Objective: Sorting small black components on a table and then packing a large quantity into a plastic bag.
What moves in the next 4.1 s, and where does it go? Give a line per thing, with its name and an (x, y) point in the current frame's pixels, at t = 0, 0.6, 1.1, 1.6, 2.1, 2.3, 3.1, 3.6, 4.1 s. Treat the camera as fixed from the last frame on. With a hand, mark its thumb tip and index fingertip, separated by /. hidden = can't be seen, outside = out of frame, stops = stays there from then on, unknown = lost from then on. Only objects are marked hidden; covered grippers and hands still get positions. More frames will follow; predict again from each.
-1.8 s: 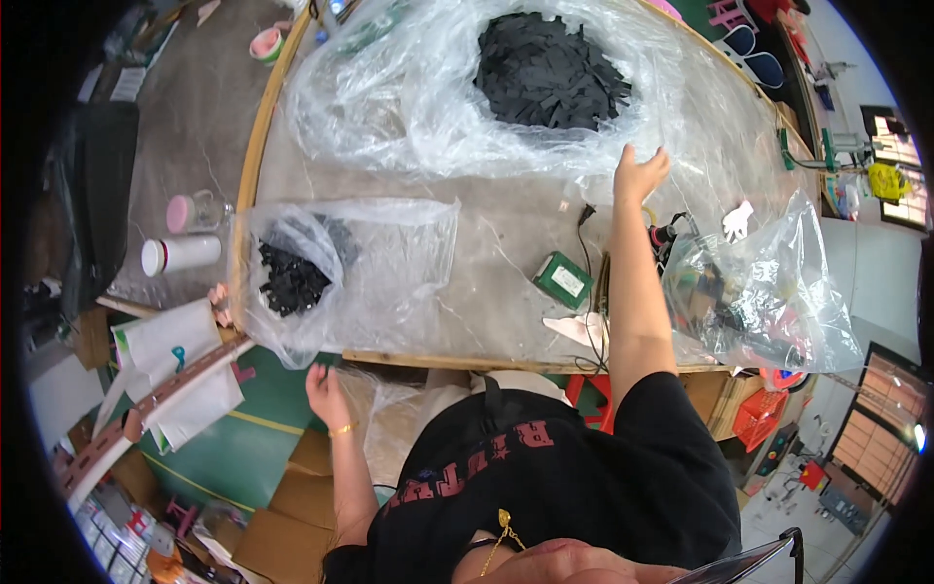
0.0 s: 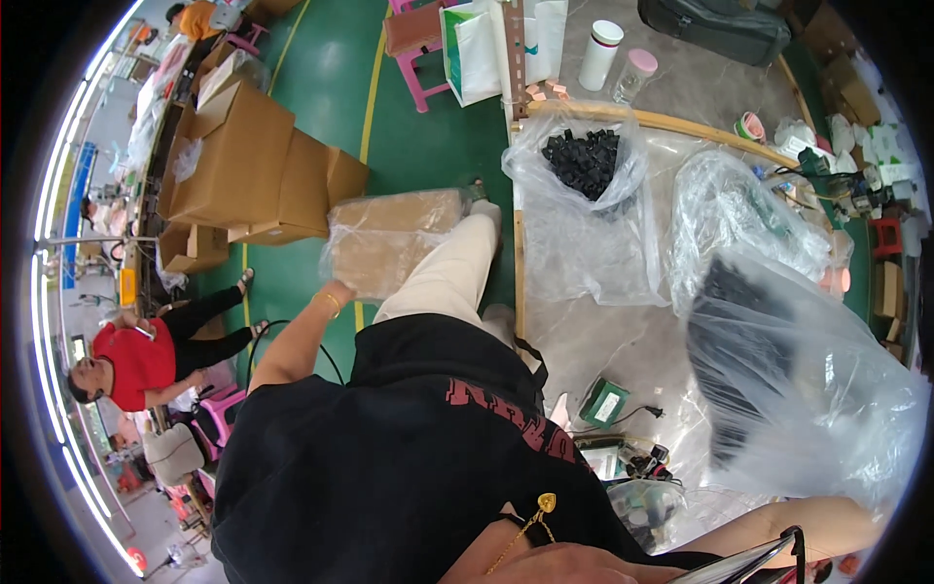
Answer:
large clear plastic bag of black components: (781, 377) (502, 92) (299, 58) (321, 23) outside outside outside outside outside
left hand: (361, 293)/(351, 292) (550, 241)/(605, 174) (300, 63)/(308, 50) (296, 36)/(304, 29) (305, 23)/(297, 22) (344, 17)/(324, 5) outside outside outside
right hand: (819, 505)/(814, 491) (412, 20)/(421, 30) outside (371, 49)/(369, 31) (299, 12)/(296, 1) (267, 2)/outside outside outside outside

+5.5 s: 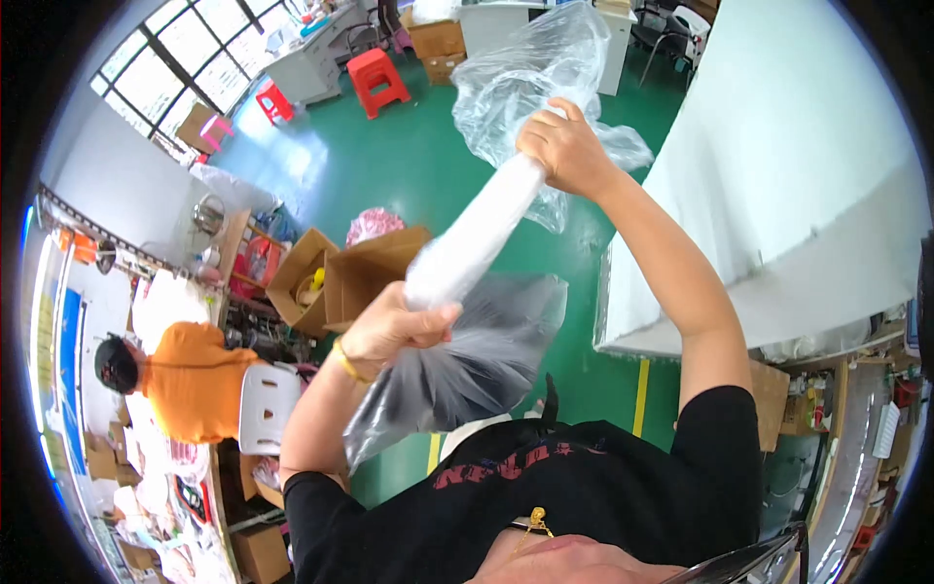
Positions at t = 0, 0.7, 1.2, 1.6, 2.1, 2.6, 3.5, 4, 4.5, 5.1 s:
large clear plastic bag of black components: (464, 328) (536, 52) (562, 30) (599, 17) (671, 16) (733, 58) (809, 120) (825, 120) (838, 121) (836, 106)
left hand: (456, 297)/(447, 319) outside (566, 16)/(576, 18) (598, 7)/(612, 5) (675, 16)/(689, 16) (736, 60)/(745, 63) (806, 118)/(807, 121) (827, 127)/(827, 130) (839, 126)/(837, 125) (844, 115)/(845, 116)
right hand: (535, 149)/(531, 147) (475, 69)/(483, 56) (564, 46)/(565, 48) (613, 15)/(612, 9) (678, 18)/(675, 14) (748, 61)/(750, 59) (810, 118)/(811, 117) (830, 123)/(832, 124) (840, 124)/(839, 121) (844, 113)/(844, 112)

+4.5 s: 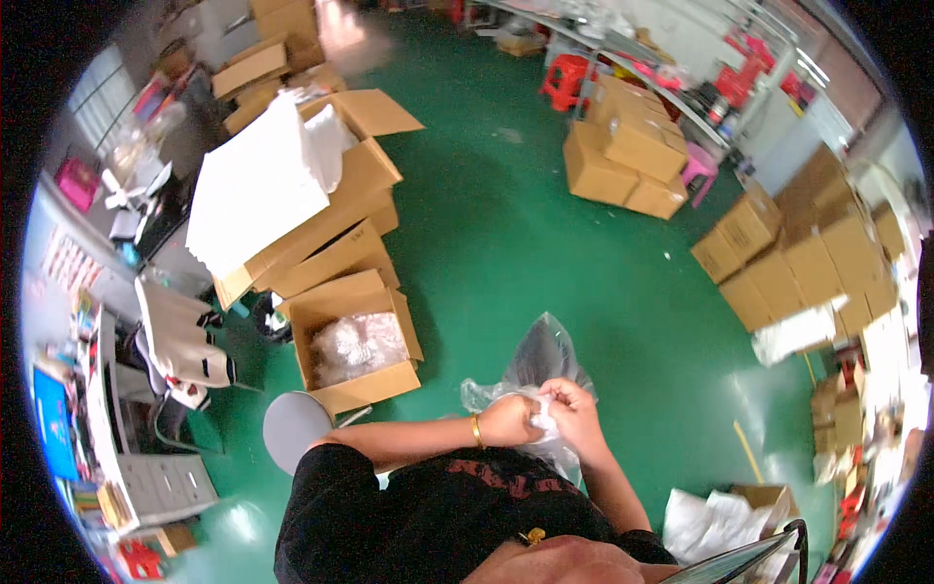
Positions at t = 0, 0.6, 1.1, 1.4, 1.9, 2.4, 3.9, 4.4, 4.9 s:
large clear plastic bag of black components: (537, 383) (537, 176) (529, 101) (503, 73) (434, 35) (406, 15) (276, 18) (263, 49) (263, 50)
left hand: (539, 435)/(534, 423) (578, 202)/(585, 196) (540, 93)/(535, 90) (510, 49)/(506, 47) (453, 15)/(452, 14) (389, 9)/(387, 8) outside (259, 50)/(256, 52) (367, 68)/(367, 71)
right hand: (550, 406)/(542, 393) (582, 183)/(577, 170) (549, 95)/(538, 91) (517, 58)/(513, 58) (444, 24)/(447, 16) (412, 9)/(412, 5) (378, 57)/(381, 59) (367, 53)/(368, 55) (323, 63)/(324, 63)

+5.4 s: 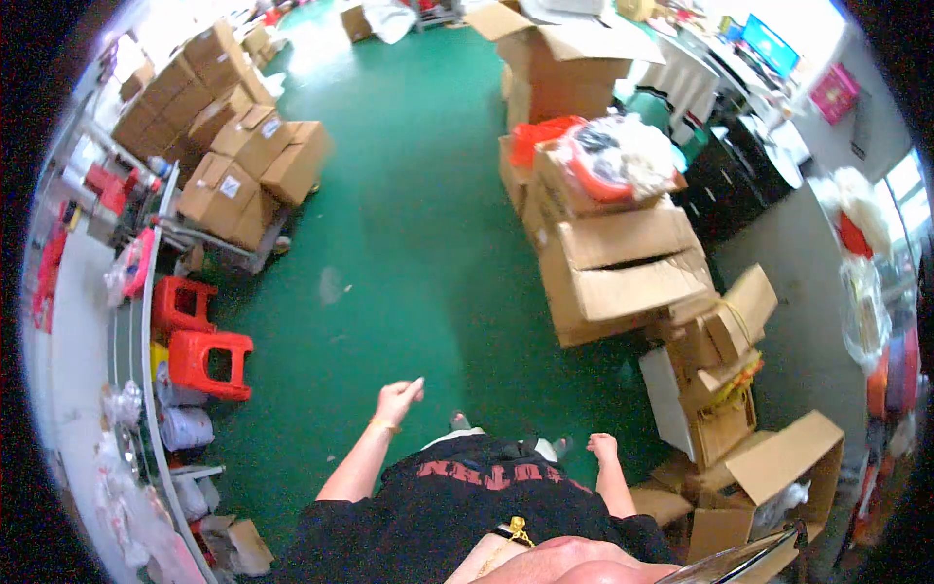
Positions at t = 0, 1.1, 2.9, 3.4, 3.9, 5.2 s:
left hand: (421, 382)/(420, 395) (288, 6)/(290, 4) (397, 54)/(396, 53) (452, 15)/(450, 15) outside outside
right hand: (592, 433)/(592, 434) (470, 165)/(475, 168) (501, 48)/(499, 52) (525, 25)/(528, 29) (544, 32)/(543, 35) (636, 16)/(637, 18)

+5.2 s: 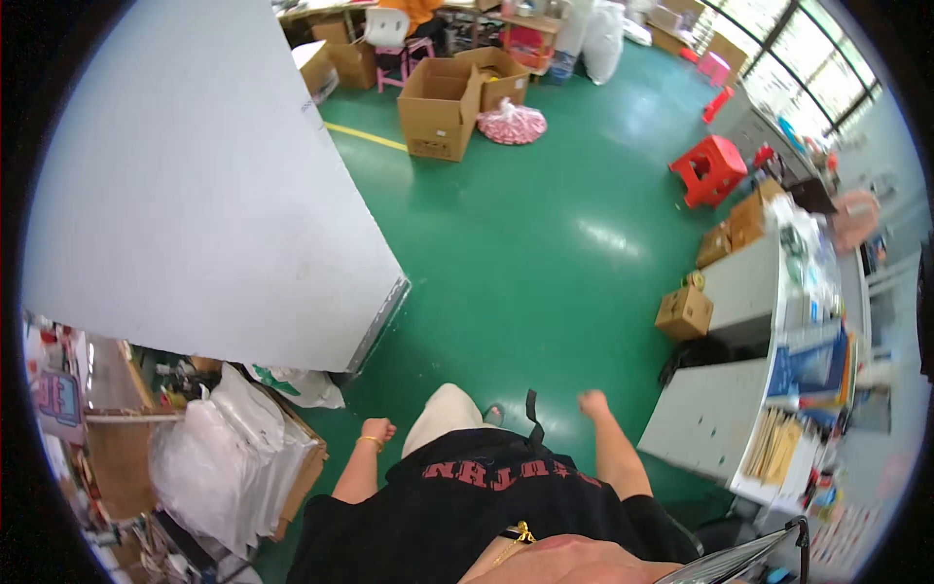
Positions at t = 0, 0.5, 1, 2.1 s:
left hand: (387, 422)/(392, 429) (371, 283)/(382, 305) (390, 189)/(386, 196) (286, 149)/(288, 152)
right hand: (579, 397)/(582, 402) (538, 277)/(542, 281) (544, 197)/(549, 199) (402, 102)/(404, 102)

